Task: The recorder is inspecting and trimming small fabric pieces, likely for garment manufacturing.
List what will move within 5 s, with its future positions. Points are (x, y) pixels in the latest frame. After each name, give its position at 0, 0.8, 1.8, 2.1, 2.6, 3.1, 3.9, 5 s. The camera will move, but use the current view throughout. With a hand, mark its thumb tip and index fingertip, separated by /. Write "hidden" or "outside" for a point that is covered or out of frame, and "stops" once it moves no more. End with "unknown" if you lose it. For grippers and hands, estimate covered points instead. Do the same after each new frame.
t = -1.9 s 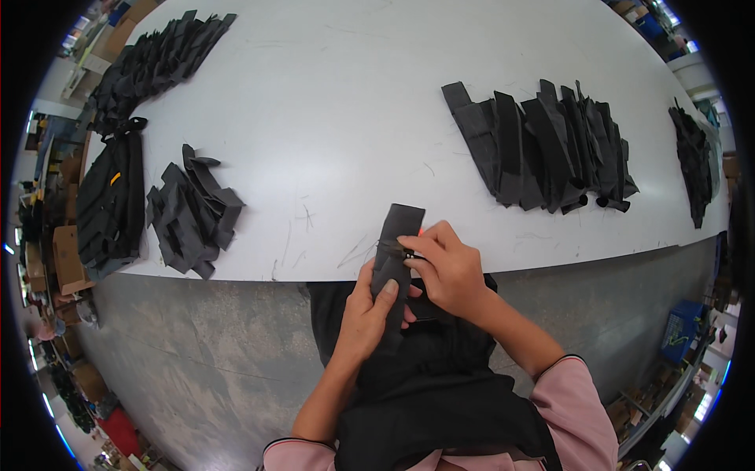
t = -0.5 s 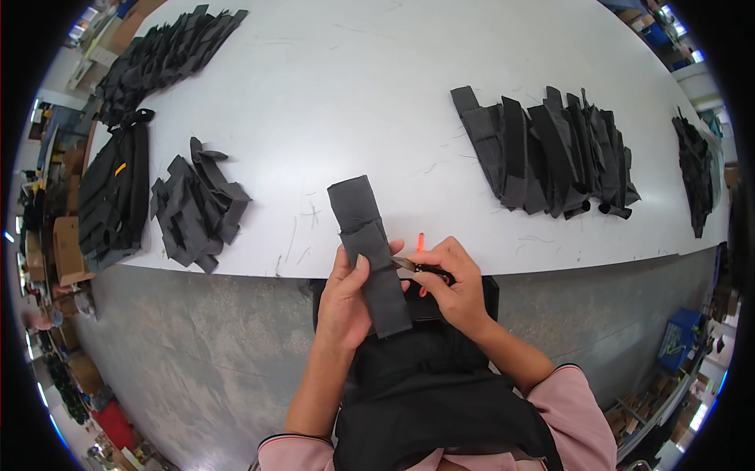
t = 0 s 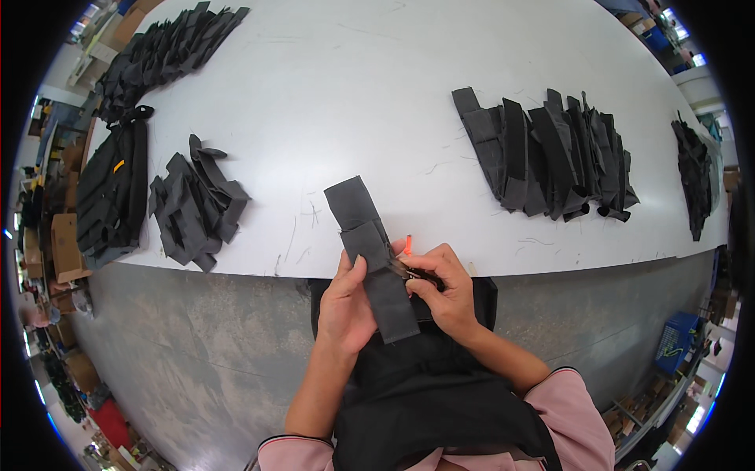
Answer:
black thread snips with orange cord: (413, 274) (393, 308) (416, 275) (417, 290) (396, 330) (397, 289) (397, 294) (403, 294)
dark grey fabric strap: (372, 259) (344, 235) (335, 233) (335, 234) (343, 242) (342, 240) (347, 242) (360, 248)
left hand: (359, 255)/(373, 234) (332, 226)/(338, 210) (324, 227)/(329, 208) (330, 226)/(331, 207) (339, 228)/(335, 209) (341, 232)/(330, 210) (347, 238)/(341, 219) (349, 243)/(351, 221)
right hand: (408, 281)/(404, 262) (405, 311)/(396, 297) (404, 291)/(402, 272) (397, 302)/(394, 291) (399, 336)/(389, 311) (409, 295)/(399, 279) stops

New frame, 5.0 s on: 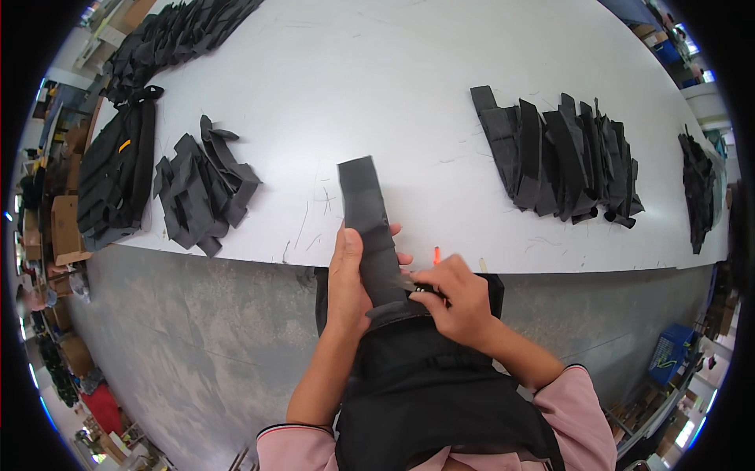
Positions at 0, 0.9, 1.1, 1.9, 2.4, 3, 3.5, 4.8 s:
black thread snips with orange cord: (415, 287) (403, 223) (421, 244) (434, 279) (407, 277) (423, 271) (444, 273) (432, 269)
dark grey fabric strap: (373, 239) (405, 289) (384, 308) (385, 309) (388, 302) (380, 301) (400, 255) (395, 254)
left hand: (363, 232)/(364, 211) (414, 301)/(394, 293) (392, 282)/(383, 271) (392, 280)/(389, 262) (412, 315)/(399, 269) (381, 268)/(383, 249) (354, 243)/(351, 225) (401, 261)/(395, 264)
right hand: (418, 291)/(417, 270) (385, 235)/(385, 245) (404, 257)/(407, 241) (425, 286)/(431, 270) (405, 289)/(412, 268) (417, 287)/(425, 264) (416, 280)/(421, 271) (432, 275)/(435, 257)

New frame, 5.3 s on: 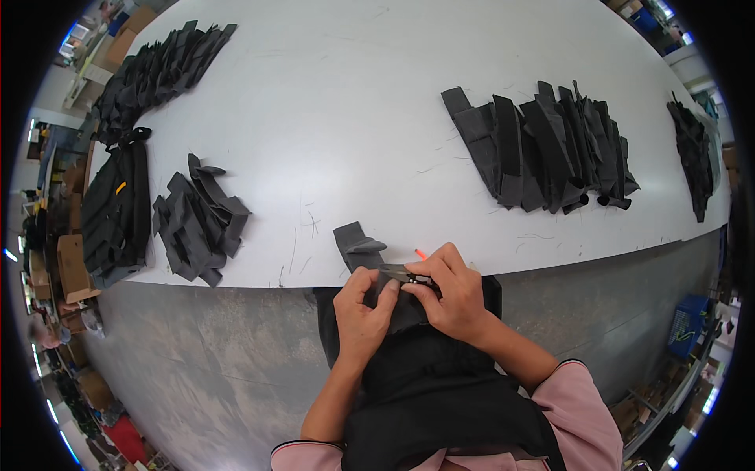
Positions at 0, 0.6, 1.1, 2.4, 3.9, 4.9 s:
black thread snips with orange cord: (408, 278) (423, 282) (422, 284) (425, 266) (427, 296) (416, 303)
dark grey fabric strap: (375, 266) (377, 271) (364, 265) (380, 281) stops
left hand: (393, 281)/(387, 280) (399, 284)/(388, 284) (398, 283)/(389, 286) (374, 262)/(382, 259) (371, 259)/(381, 258) (365, 263)/(375, 259)
right hand: (410, 286)/(413, 266) (417, 287)/(422, 272) (419, 286)/(426, 272) (408, 272)/(417, 252) (423, 303)/(422, 287) (422, 306)/(414, 291)

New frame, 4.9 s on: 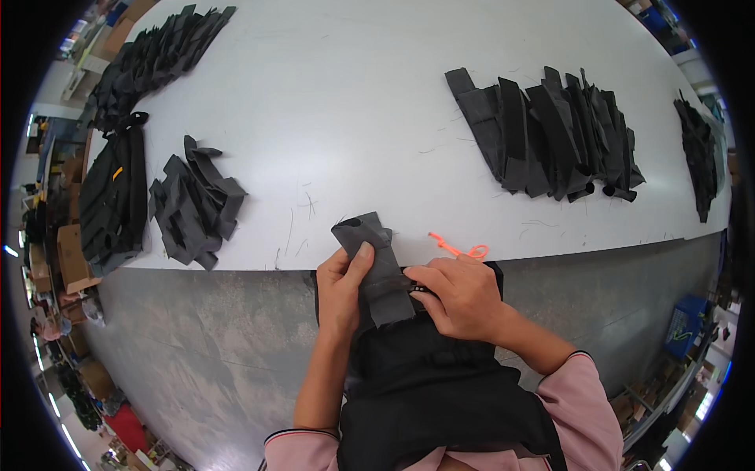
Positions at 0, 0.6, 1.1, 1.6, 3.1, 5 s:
black thread snips with orange cord: (416, 287) (424, 283) (416, 291) (409, 290) (466, 211) (425, 241)
dark grey fabric strap: (377, 268) (382, 274) (388, 272) (389, 272) (213, 194) (213, 194)
dark grey fabric strap: (514, 132) (514, 132) (514, 132) (514, 132) (431, 209) (390, 242)
left hand: (364, 245)/(375, 241) (374, 248)/(384, 244) (381, 248)/(388, 245) (382, 249)/(391, 246) (298, 176)/(259, 141) unknown
right hand: (423, 291)/(415, 275) (426, 293)/(425, 274) (423, 299)/(425, 286) (419, 296)/(425, 293) (435, 231)/(436, 195) (412, 265)/(396, 228)

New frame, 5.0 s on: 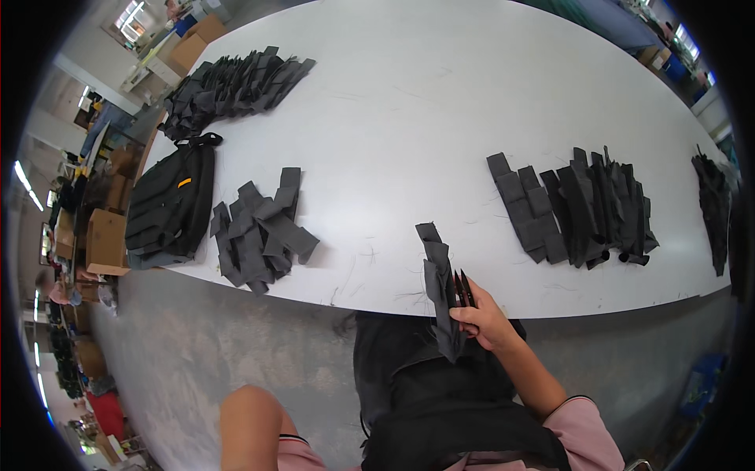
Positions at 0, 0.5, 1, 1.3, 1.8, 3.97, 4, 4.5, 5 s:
black thread snips with orange cord: (464, 294) (457, 294) (455, 282) (455, 277) (461, 300) (454, 313) (454, 314) (453, 314) (448, 332)
dark grey fabric strap: (440, 288) (426, 273) (437, 259) (435, 276) (429, 319) (430, 333) (430, 333) (433, 340) (435, 340)
right hand: (452, 313)/(440, 283) (435, 317)/(431, 279) (438, 286)/(445, 256) (461, 279)/(452, 260) (455, 311)/(458, 282) (462, 312)/(454, 303) (463, 313)/(453, 305) (465, 320)/(453, 307) (462, 334)/(457, 327)

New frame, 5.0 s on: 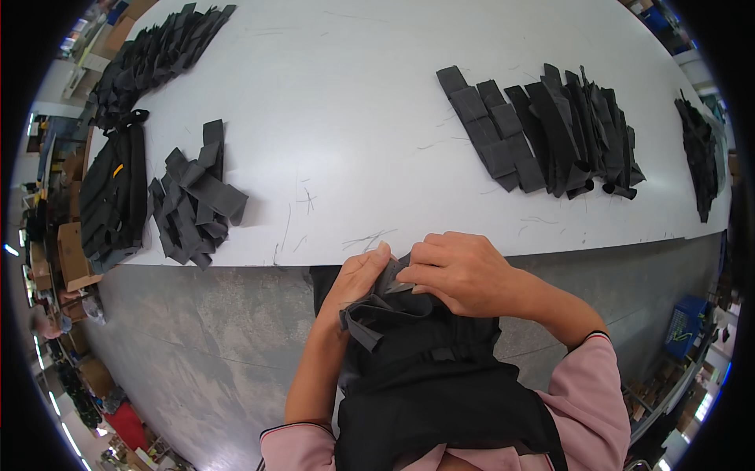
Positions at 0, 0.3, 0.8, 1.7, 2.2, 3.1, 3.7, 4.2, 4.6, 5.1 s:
black thread snips with orange cord: (406, 286) (416, 278) (440, 292) (409, 274) (416, 271) (398, 287) (389, 294) (395, 295) (394, 263) (395, 272)
dark grey fabric strap: (387, 303) (390, 300) (411, 247) (367, 240) (368, 239) (342, 238) (346, 242) (347, 235) (349, 227) (355, 228)
left hand: (385, 238)/(399, 272) (383, 240)/(397, 273) (394, 261)/(386, 232) (391, 272)/(370, 238) (392, 270)/(371, 238) (333, 238)/(355, 211) (328, 237)/(356, 202) (326, 237)/(358, 206) (333, 244)/(363, 212) (341, 249)/(369, 220)
right hand: (424, 287)/(416, 280) (423, 283)/(412, 271) (433, 269)/(430, 265) (421, 280)/(413, 258) (427, 283)/(421, 262) (398, 298)/(395, 277) (396, 300)/(388, 282) (399, 299)/(393, 285) (401, 269)/(397, 251) (400, 274)/(395, 258)

